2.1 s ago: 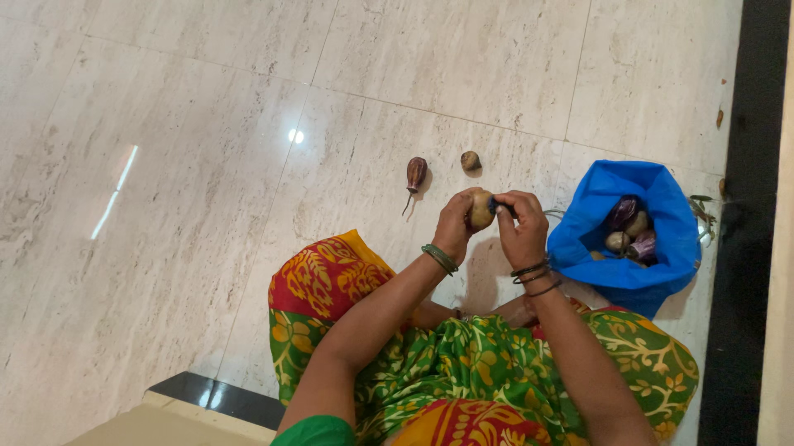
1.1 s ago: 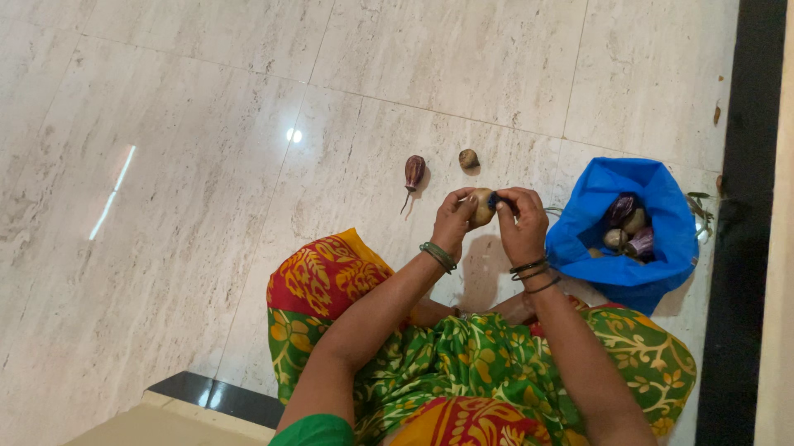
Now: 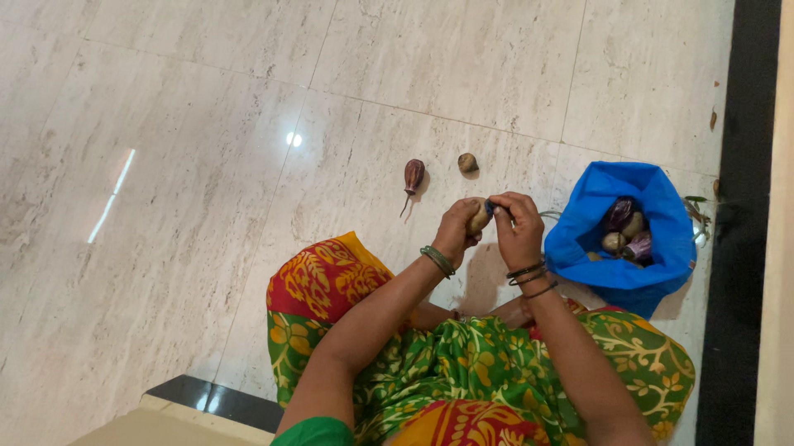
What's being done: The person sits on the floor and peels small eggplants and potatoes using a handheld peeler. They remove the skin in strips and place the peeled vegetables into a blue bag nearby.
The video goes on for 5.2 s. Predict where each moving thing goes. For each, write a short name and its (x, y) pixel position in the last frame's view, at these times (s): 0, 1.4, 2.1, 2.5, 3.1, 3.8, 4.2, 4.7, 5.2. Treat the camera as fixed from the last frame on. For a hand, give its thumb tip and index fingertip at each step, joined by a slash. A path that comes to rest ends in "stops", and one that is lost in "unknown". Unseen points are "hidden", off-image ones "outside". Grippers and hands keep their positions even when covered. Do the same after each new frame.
small dark blue peeler: (491, 208) (465, 229) (483, 216) (465, 229) (469, 226) (493, 210) (480, 218) (481, 214) (492, 207)
left hand: (473, 203)/(481, 205) (449, 187)/(473, 197) (452, 192)/(480, 207) (449, 192)/(475, 212) (449, 193)/(474, 213) (465, 197)/(475, 205) (459, 194)/(468, 201) (460, 195)/(477, 211) (475, 202)/(479, 204)
right hand: (497, 208)/(494, 198) (475, 229)/(466, 219) (490, 216)/(484, 206) (478, 228)/(469, 218) (480, 224)/(474, 215) (493, 211)/(492, 200) (487, 221)/(484, 211) (488, 218)/(484, 208) (501, 207)/(494, 201)

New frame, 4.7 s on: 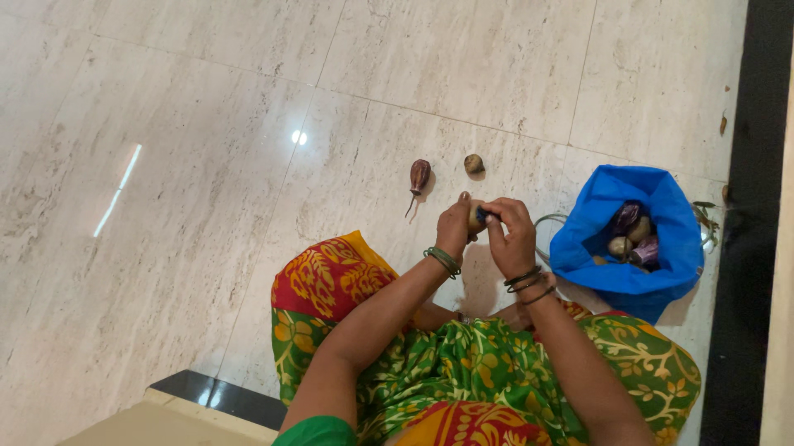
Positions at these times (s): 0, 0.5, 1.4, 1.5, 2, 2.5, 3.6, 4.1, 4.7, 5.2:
left hand: (464, 195)/(481, 211) (478, 202)/(482, 204) (465, 194)/(480, 193) (467, 198)/(482, 196) (466, 187)/(478, 199) (461, 186)/(478, 199) (465, 192)/(477, 200) (464, 190)/(470, 195) (473, 198)/(478, 193) (465, 201)/(480, 197)
right hand: (492, 218)/(488, 208) (504, 207)/(497, 201) (500, 209)/(495, 203) (501, 204)/(496, 200) (493, 208)/(490, 197) (493, 206)/(490, 197) (495, 206)/(490, 192) (493, 212)/(481, 194) (503, 207)/(491, 195) (498, 207)/(489, 197)

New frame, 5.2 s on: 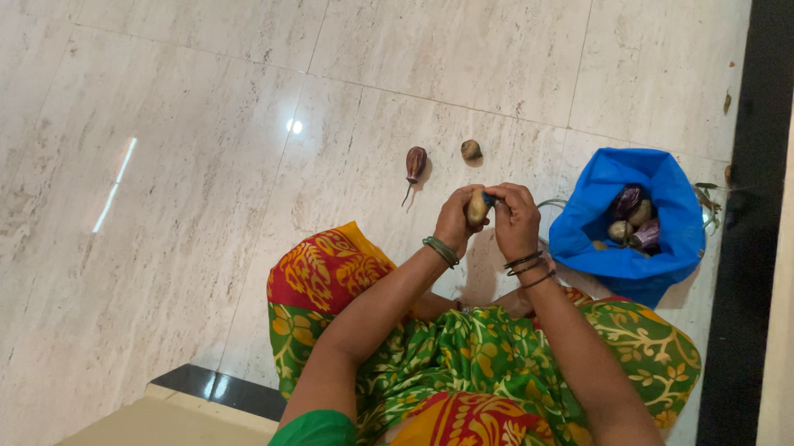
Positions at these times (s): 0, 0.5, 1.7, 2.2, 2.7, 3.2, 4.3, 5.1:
large tan potato: (476, 207) (473, 204) (476, 205) (478, 207) (475, 206) (472, 202) (462, 195) (497, 168)
small dark blue peeler: (490, 199) (483, 202) (497, 201) (496, 201) (495, 202) (491, 203) (584, 188) (591, 192)
left hand: (466, 194)/(481, 190) (462, 186)/(478, 204) (459, 185)/(479, 201) (456, 184)/(476, 191) (462, 193)/(475, 190) (459, 190)/(474, 187) (468, 204)/(456, 182) (502, 181)/(498, 158)
right hand: (500, 200)/(490, 189) (496, 204)/(485, 193) (507, 202)/(496, 189) (500, 203)/(490, 192) (501, 203)/(494, 192) (499, 204)/(490, 194) (599, 191)/(584, 179) (601, 189)/(592, 179)

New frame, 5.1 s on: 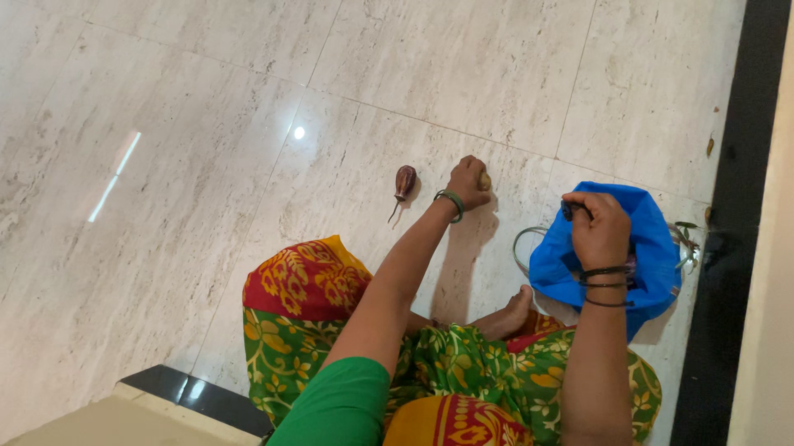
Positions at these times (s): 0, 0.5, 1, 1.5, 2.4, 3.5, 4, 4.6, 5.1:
large tan potato: (481, 181) (469, 169) (465, 155) stops
small dark blue peeler: (568, 209) (563, 209) (615, 204) (641, 210) hidden hidden (494, 216) (473, 215) (452, 230)
dark purple striped eggplant: (604, 223) (604, 223) (604, 223) (604, 223) hidden (618, 207) (465, 233) (461, 231) (451, 224)
left hand: (486, 194)/(483, 172) (478, 181)/(466, 158) (493, 205)/(502, 179) (478, 223)/(498, 200) (476, 261)/(470, 238) (458, 207)/(460, 194) (455, 213)/(472, 220) (453, 219)/(465, 211) (440, 215)/(454, 210)
right hand: (578, 207)/(570, 197) (575, 210)/(566, 199) (620, 203)/(612, 190) (644, 211)/(641, 199) (629, 210)/(641, 202) (622, 205)/(631, 192) (495, 216)/(491, 204) (482, 219)/(476, 206) (467, 236)/(457, 224)

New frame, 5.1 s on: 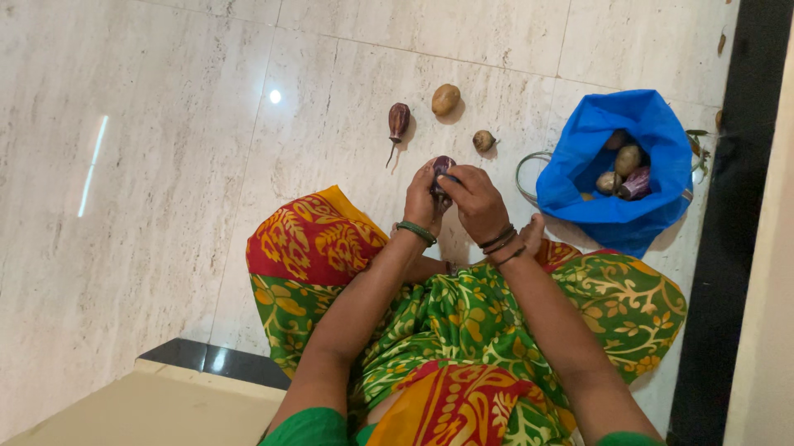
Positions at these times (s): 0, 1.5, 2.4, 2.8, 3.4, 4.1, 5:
small dark blue peeler: (442, 185) (457, 164) (446, 185) (459, 171) (457, 171) (448, 166) (469, 164)
dark purple striped eggplant: (443, 175) (457, 179) (442, 178) (455, 180) (453, 180) (447, 176) (459, 175)
left hand: (429, 167)/(444, 159) (442, 164)/(455, 163) (432, 166)/(444, 164) (443, 166)/(453, 165) (443, 165)/(452, 166) (435, 160)/(446, 160) (450, 161)/(459, 164)
right hand: (458, 190)/(445, 178) (477, 173)/(464, 160) (462, 184)/(449, 175) (474, 170)/(463, 159) (475, 174)/(463, 162) (465, 178)/(450, 165) (481, 164)/(468, 154)

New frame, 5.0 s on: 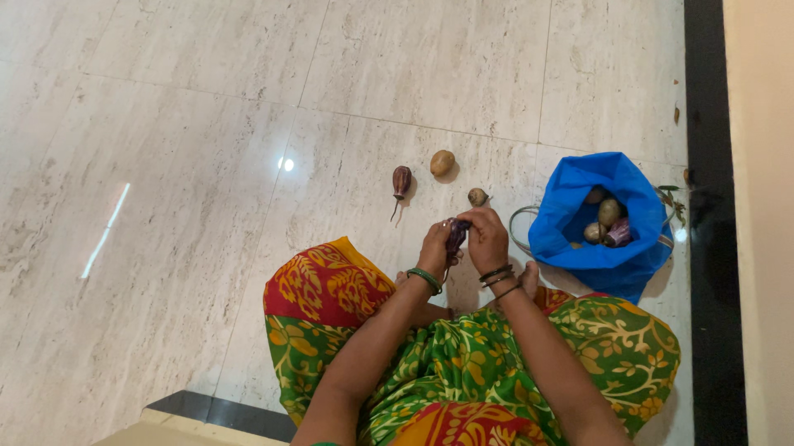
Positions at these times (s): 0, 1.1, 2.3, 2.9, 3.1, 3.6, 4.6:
small dark blue peeler: (463, 224) (440, 236) (467, 222) (476, 215) (461, 220) (463, 222) (455, 223)
dark purple striped eggplant: (455, 235) (437, 229) (457, 231) (463, 230) (457, 229) (454, 231) (448, 232)
left hand: (446, 223)/(455, 225) (426, 215)/(438, 223) (443, 217)/(456, 224) (453, 214)/(464, 227) (444, 211)/(456, 223) (444, 213)/(457, 222) (440, 211)/(450, 226)
right hand: (474, 224)/(462, 215) (455, 240)/(440, 229) (474, 223)/(465, 212) (479, 219)/(470, 205) (475, 223)/(463, 210) (476, 224)/(465, 212) (465, 226)/(457, 215)

